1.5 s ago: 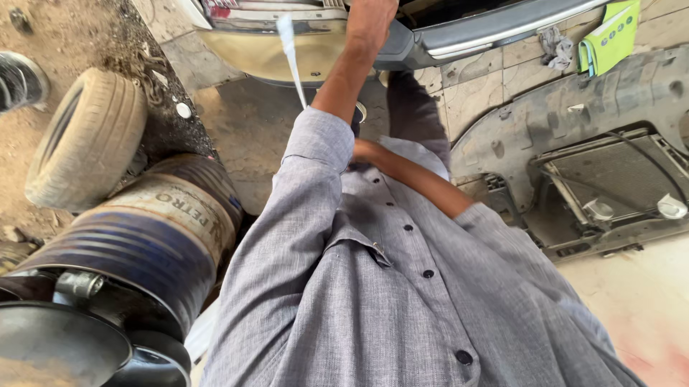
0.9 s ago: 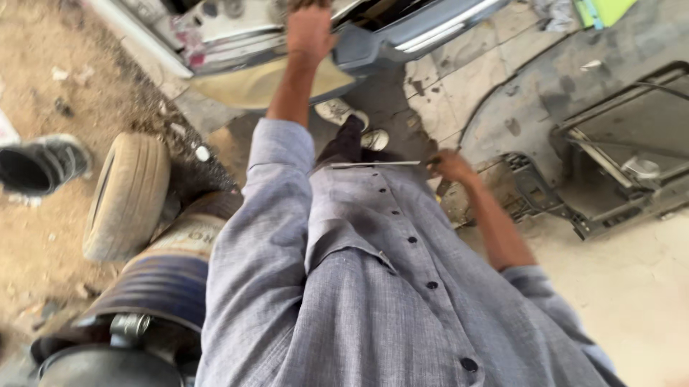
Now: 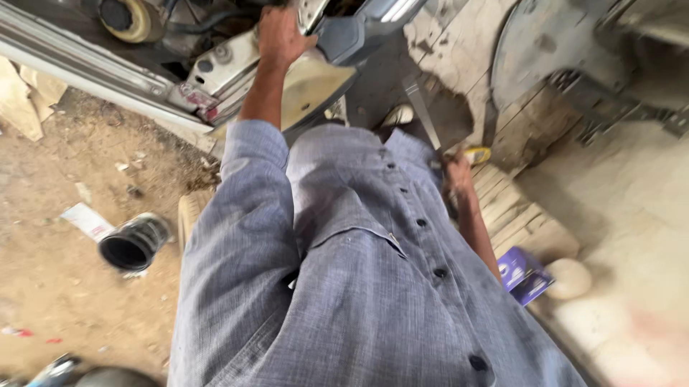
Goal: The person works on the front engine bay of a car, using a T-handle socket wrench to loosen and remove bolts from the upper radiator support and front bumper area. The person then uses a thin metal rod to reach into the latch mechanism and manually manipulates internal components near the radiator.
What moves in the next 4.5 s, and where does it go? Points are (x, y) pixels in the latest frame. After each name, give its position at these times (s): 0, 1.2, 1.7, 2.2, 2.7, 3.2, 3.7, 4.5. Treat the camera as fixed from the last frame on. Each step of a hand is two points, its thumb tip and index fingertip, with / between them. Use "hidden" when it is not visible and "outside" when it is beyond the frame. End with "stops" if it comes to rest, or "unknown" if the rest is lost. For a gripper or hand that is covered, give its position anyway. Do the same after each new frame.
T-handle socket wrench: (427, 124) (379, 91) (373, 91) (372, 90) (371, 88) (374, 79) (376, 77) (379, 72)
left hand: (316, 37)/(294, 15) (314, 39)/(291, 2) (314, 37)/(293, 1) (314, 38)/(294, 7) (313, 37)/(293, 4) (312, 31)/(289, 5) (313, 34)/outside (312, 33)/(291, 3)
right hand: (441, 152)/(449, 144) (402, 109)/(400, 109) (396, 113)/(394, 112) (398, 113)/(394, 111) (407, 120)/(426, 111) (411, 123)/(418, 107) (422, 115)/(423, 102) (421, 120)/(426, 102)

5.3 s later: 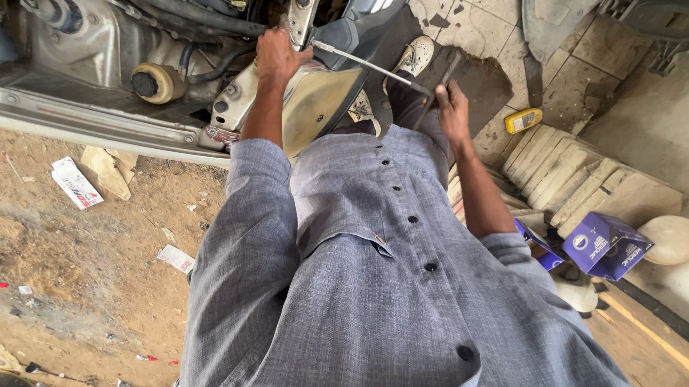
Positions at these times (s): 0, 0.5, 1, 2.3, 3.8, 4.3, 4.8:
left hand: (310, 50)/(283, 21) (310, 51)/(283, 26) (307, 50)/(278, 15) (309, 45)/(280, 8) (379, 75)/(384, 73) (368, 77)/(380, 74) (368, 71)/(383, 68)
right hand: (438, 84)/(440, 84) (442, 92)/(432, 89) (436, 89)/(447, 75) (441, 93)/(439, 79) (436, 83)/(448, 65) (432, 86)/(435, 81) (423, 106)/(442, 69)

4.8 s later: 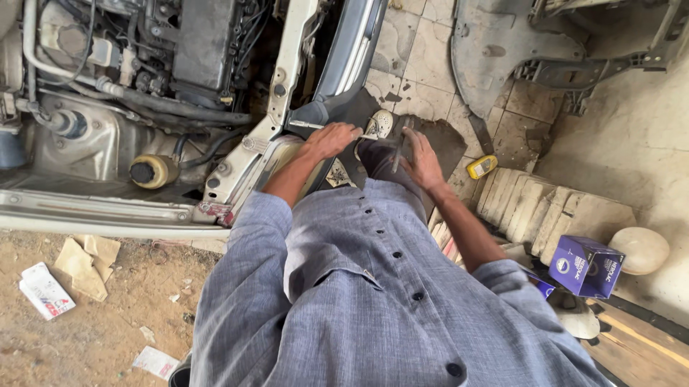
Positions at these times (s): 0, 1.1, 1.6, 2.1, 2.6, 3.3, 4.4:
left hand: (344, 136)/(357, 132) (347, 133)/(353, 131) (339, 138)/(351, 131) (346, 143)/(348, 138) (364, 146)/(373, 146) (374, 156)/(367, 149) (366, 150)/(359, 147)
right hand: (395, 159)/(406, 128) (408, 136)/(403, 133) (399, 142)/(399, 135) (396, 162)/(396, 152) (412, 163)/(410, 140) (406, 151)/(408, 147) (410, 165)/(416, 148)

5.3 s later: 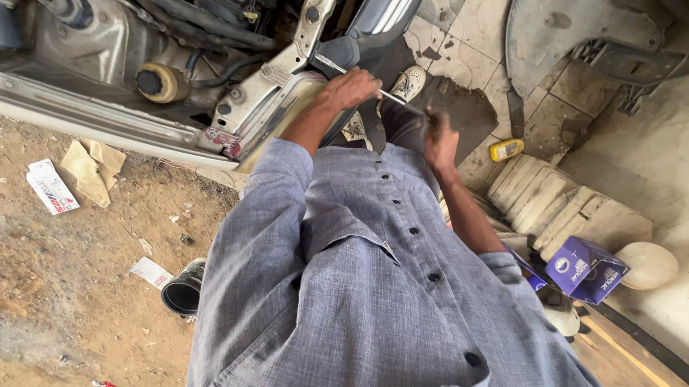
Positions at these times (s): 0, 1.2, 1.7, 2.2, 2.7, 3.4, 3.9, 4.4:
right hand: (426, 119)/(437, 106) (430, 122)/(444, 99) (434, 95)/(425, 96) (431, 113)/(431, 112) (429, 125)/(434, 105) (426, 125)/(435, 109) (430, 106)/(430, 108) (421, 123)/(426, 110)

